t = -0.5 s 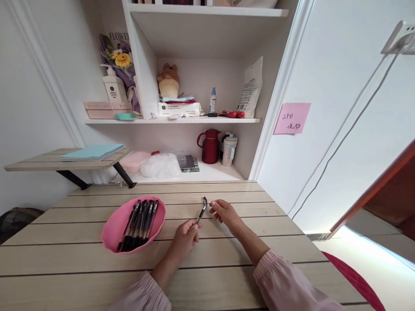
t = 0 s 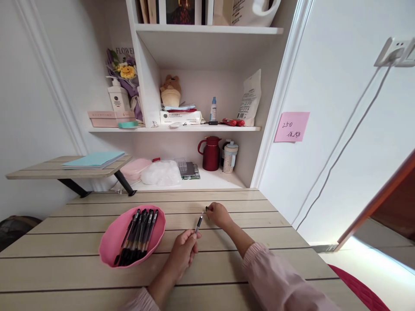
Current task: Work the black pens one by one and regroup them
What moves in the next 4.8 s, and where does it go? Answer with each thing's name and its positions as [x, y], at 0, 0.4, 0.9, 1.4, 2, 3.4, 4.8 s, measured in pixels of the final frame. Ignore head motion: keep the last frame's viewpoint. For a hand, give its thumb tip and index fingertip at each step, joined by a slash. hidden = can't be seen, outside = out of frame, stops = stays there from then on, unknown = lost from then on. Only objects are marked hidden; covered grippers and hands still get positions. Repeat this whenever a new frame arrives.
black gel pen: [198, 225] [204, 229] [203, 231] [202, 233] [208, 244] [125, 219] hidden
clear and black pen cap: [207, 208] [216, 208] [211, 218] [208, 223] [214, 232] [130, 210] hidden
left hand: [198, 235]/[201, 236] [202, 239]/[205, 240] [202, 239]/[205, 241] [201, 242]/[207, 245] [206, 251]/[212, 257] [127, 221]/[126, 220] [166, 289]/[172, 285]
right hand: [208, 211]/[208, 212] [216, 209]/[217, 209] [207, 218]/[210, 217] [204, 223]/[207, 222] [212, 234]/[209, 233] [215, 236]/[212, 242] outside

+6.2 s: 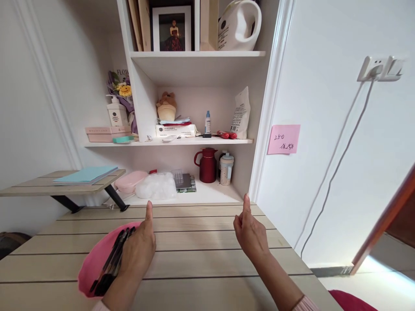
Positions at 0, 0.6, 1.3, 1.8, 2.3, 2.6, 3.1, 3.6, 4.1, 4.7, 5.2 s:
pink bowl of pens: [109, 257] [109, 257] [115, 267] [128, 261] [127, 258] stops
left hand: [150, 231]/[146, 206] [149, 235]/[147, 240] [95, 291]/[94, 282] [106, 258]/[108, 260] unknown
right hand: [240, 218]/[246, 198] [220, 244]/[227, 258] outside outside outside outside [236, 221]/[232, 244] [240, 219]/[237, 243] [215, 248]/[213, 256] [207, 310]/outside [209, 310]/outside

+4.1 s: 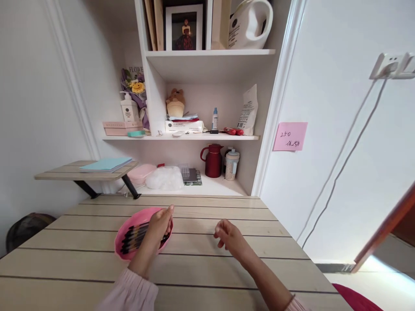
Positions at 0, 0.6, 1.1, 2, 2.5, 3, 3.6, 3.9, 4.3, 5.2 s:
black gel pen: hidden hidden hidden [214, 263] [215, 264] [216, 267] [221, 268] [224, 266] [223, 274] [225, 282]
black gel pen: hidden hidden hidden [204, 270] [147, 228] hidden hidden hidden hidden hidden
clear and black pen cap: hidden hidden hidden [223, 239] [223, 240] [221, 238] [228, 243] [229, 244] [231, 244] [236, 242]
left hand: [172, 208]/[171, 222] [145, 245]/[151, 240] [147, 245]/[151, 247] [213, 251]/[214, 258] [151, 233]/[157, 230] [221, 257]/[224, 263] [228, 264]/[225, 251] [232, 267]/[229, 252] [230, 268]/[229, 256] [232, 268]/[234, 273]
right hand: [220, 229]/[218, 236] [213, 278]/[204, 281] [214, 278]/[204, 281] [221, 237]/[220, 247] [220, 237]/[222, 249] [223, 238]/[217, 241] [225, 236]/[221, 249] [224, 236]/[221, 251] [226, 235]/[222, 253] [241, 229]/[235, 237]

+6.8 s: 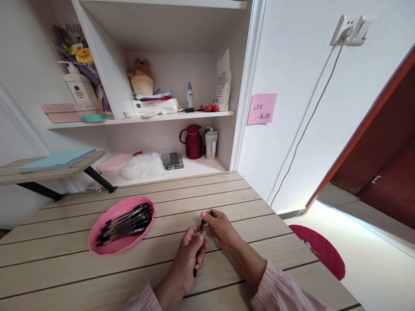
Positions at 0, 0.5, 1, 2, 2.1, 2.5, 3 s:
clear and black pen cap: [213, 214] [214, 213] [215, 213] [220, 210] [216, 212] [219, 209] [233, 197]
right hand: [204, 211]/[205, 220] [203, 212]/[203, 219] [203, 213]/[202, 218] [208, 208]/[208, 210] [205, 211]/[207, 215] [206, 208]/[206, 210] [231, 201]/[230, 203]

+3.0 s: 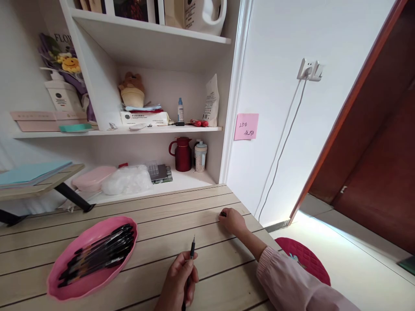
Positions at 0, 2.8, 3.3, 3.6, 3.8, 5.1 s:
black gel pen: [188, 274] hidden hidden hidden [191, 262] [235, 209]
clear and black pen cap: [223, 214] [230, 199] stops
right hand: [221, 218]/[221, 221] [238, 207]/[236, 206] [237, 205]/[236, 205] [238, 207]/[237, 206] [244, 206]/[243, 207] [238, 213]/[238, 212]

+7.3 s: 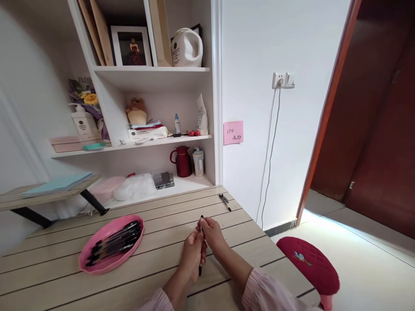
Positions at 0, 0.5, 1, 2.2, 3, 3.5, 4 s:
clear and black pen cap: [202, 221] [209, 215] [213, 226] hidden [212, 220] [213, 219] [208, 226]
right hand: [200, 218]/[198, 227] [207, 211]/[206, 218] [206, 214]/[207, 219] [205, 214]/[204, 222] [203, 219]/[205, 225] [204, 218]/[205, 224] [205, 227]/[206, 230]

